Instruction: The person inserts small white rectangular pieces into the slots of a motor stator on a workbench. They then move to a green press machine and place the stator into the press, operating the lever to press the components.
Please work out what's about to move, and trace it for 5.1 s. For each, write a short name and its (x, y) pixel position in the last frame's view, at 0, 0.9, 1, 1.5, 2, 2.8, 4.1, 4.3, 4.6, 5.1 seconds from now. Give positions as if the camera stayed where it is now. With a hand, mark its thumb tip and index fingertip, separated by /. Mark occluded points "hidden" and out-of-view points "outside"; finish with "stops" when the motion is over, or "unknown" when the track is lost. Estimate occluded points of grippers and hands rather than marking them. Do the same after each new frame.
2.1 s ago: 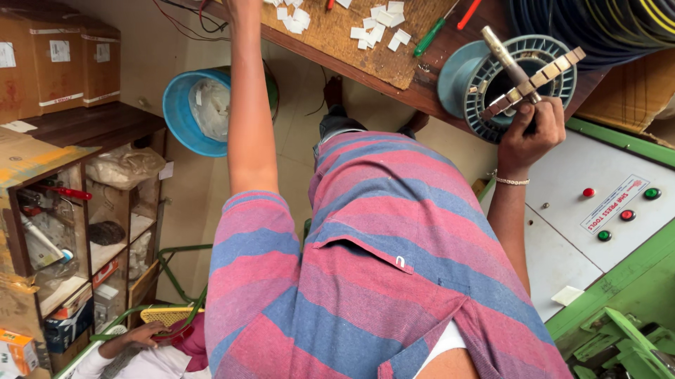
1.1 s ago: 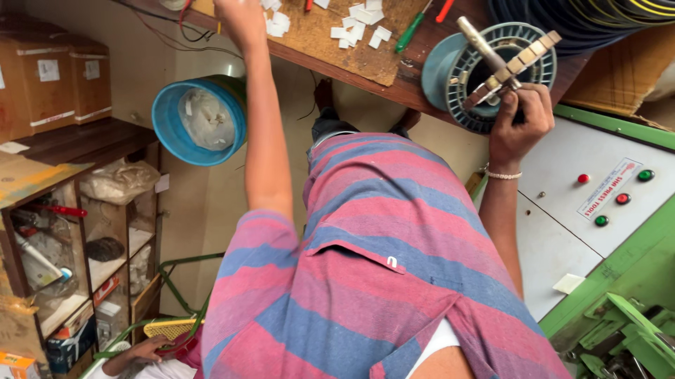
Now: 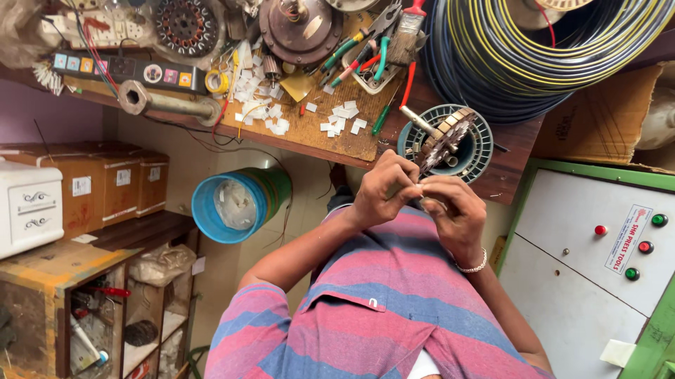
round slotted motor stator with shaft: (445, 140) (445, 133) (443, 131) (446, 133) (445, 133) (426, 141) (522, 249) (534, 305) outside outside
small white insulation piece: (420, 192) (444, 140) (444, 137) (443, 139) (444, 138) hidden hidden hidden hidden hidden
left hand: (421, 194)/(409, 189) (429, 164)/(430, 133) (428, 163)/(430, 132) (430, 164)/(431, 128) (431, 165)/(433, 128) (418, 140)/(410, 130) (489, 200)/(486, 189) (522, 261)/(525, 256) (564, 347)/(560, 343) outside
right hand: (424, 198)/(428, 187) (446, 142)/(456, 143) (445, 139)/(454, 141) (445, 140)/(453, 137) (447, 139)/(452, 137) (489, 182)/(494, 176) (514, 336)/(537, 322) (524, 358)/(539, 350) outside unknown

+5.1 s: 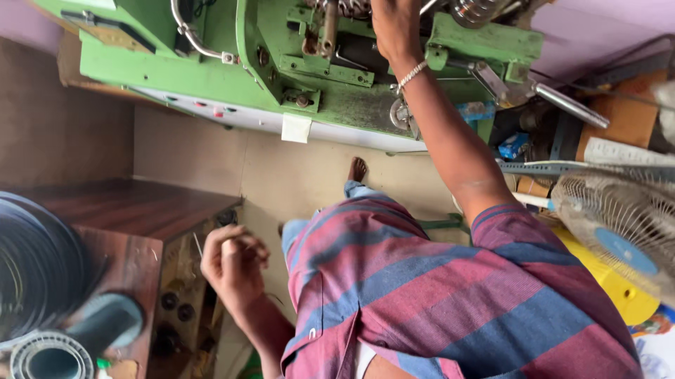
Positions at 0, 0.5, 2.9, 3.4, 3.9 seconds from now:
round slotted motor stator with shaft: (268, 119) outside outside stops
left hand: (231, 242)/(240, 232) (276, 168)/(278, 161) (282, 93)/(315, 113) (309, 96)/(333, 108) (364, 106)/(367, 114)

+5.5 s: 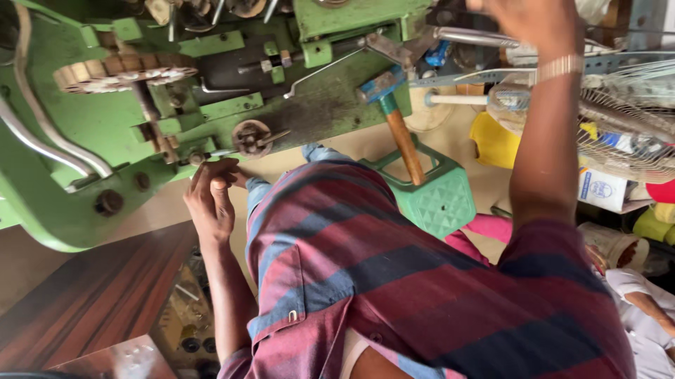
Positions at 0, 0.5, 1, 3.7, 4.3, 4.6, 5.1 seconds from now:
round slotted motor stator with shaft: (127, 74) (127, 74) (127, 74) (127, 74) (127, 74) (137, 63) (128, 65)
metal guide plate with round hub: (253, 138) (253, 138) (247, 146) (75, 105) (64, 105) stops
left hand: (221, 176)/(233, 162) (254, 192)/(259, 178) (260, 153)/(238, 133) (52, 122)/(64, 96) (91, 107)/(96, 86) (150, 88)/(167, 83) (150, 66)/(164, 59)

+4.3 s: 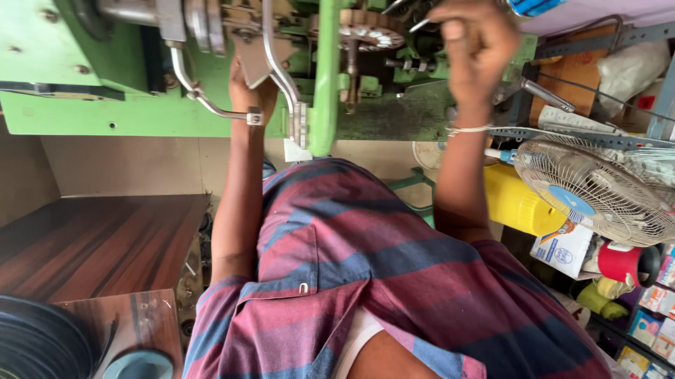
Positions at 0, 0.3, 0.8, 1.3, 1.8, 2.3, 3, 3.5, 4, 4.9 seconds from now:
round slotted motor stator with shaft: (361, 29) (363, 29) (357, 28) (350, 21) (352, 22) (353, 26) (354, 25) (353, 24) (355, 25) (359, 23)
left hand: (248, 53)/(256, 37) (287, 55)/(295, 56) (300, 36)/(297, 36) (304, 39)/(320, 34) (308, 30)/(320, 21) (304, 39)/(315, 38) (317, 33)/(316, 2) (319, 36)/(316, 11) (307, 51)/(309, 35) (318, 45)/(301, 33)
right hand: (450, 17)/(441, 11) (417, 43)/(411, 36) (399, 45)/(389, 11) (345, 29)/(355, 4) (338, 30)/(354, 8) (375, 43)/(365, 11) (368, 41)/(365, 12) (369, 39)/(365, 11) (401, 18)/outside (407, 28)/(393, 15)

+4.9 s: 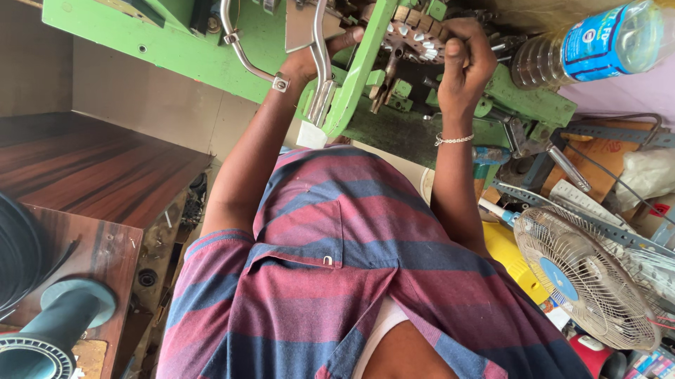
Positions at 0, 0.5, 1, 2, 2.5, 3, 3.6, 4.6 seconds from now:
round slotted motor stator with shaft: (409, 34) (405, 31) (401, 24) (411, 24) (406, 29) (399, 30) (380, 22) hidden
steel press lever handle: (568, 168) (568, 168) (568, 168) (568, 168) (568, 168) (568, 168) hidden (514, 193)
left hand: (363, 41)/(350, 27) (359, 38)/(359, 43) (365, 37)/(360, 24) (374, 44)/(357, 11) (370, 51)/(372, 30) (358, 36)/(362, 21) (289, 39)/(311, 25) (244, 115)/(254, 132)
right hand: (453, 47)/(443, 33) (415, 43)/(427, 19) (398, 35)/(410, 3) (412, 20)/outside (411, 28)/outside (401, 33)/(407, 4) (407, 32)/outside (527, 215)/(508, 213)

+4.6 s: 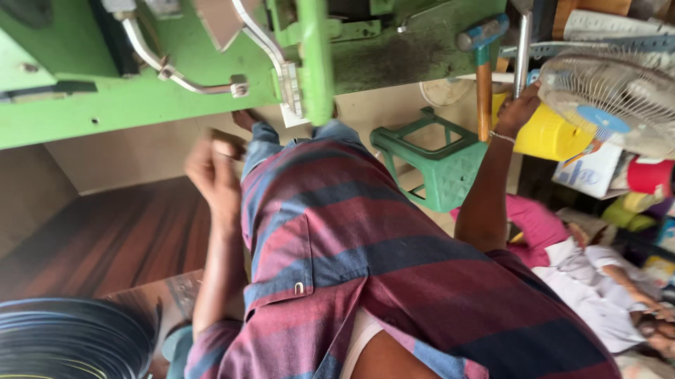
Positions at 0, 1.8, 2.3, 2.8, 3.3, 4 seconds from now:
steel press lever handle: (522, 58) (498, 60) (495, 73) (490, 91) stops
left hand: (221, 140)/(239, 148) (423, 22)/outside (267, 121)/(257, 111) (278, 149)/(278, 153) (279, 151)/(269, 129) (276, 37)/(276, 27)
right hand: (545, 75)/(523, 82) (495, 88)/(480, 86) (516, 44)/(510, 38) (350, 102)/(333, 111) (326, 144)/(327, 137) (298, 37)/(296, 24)

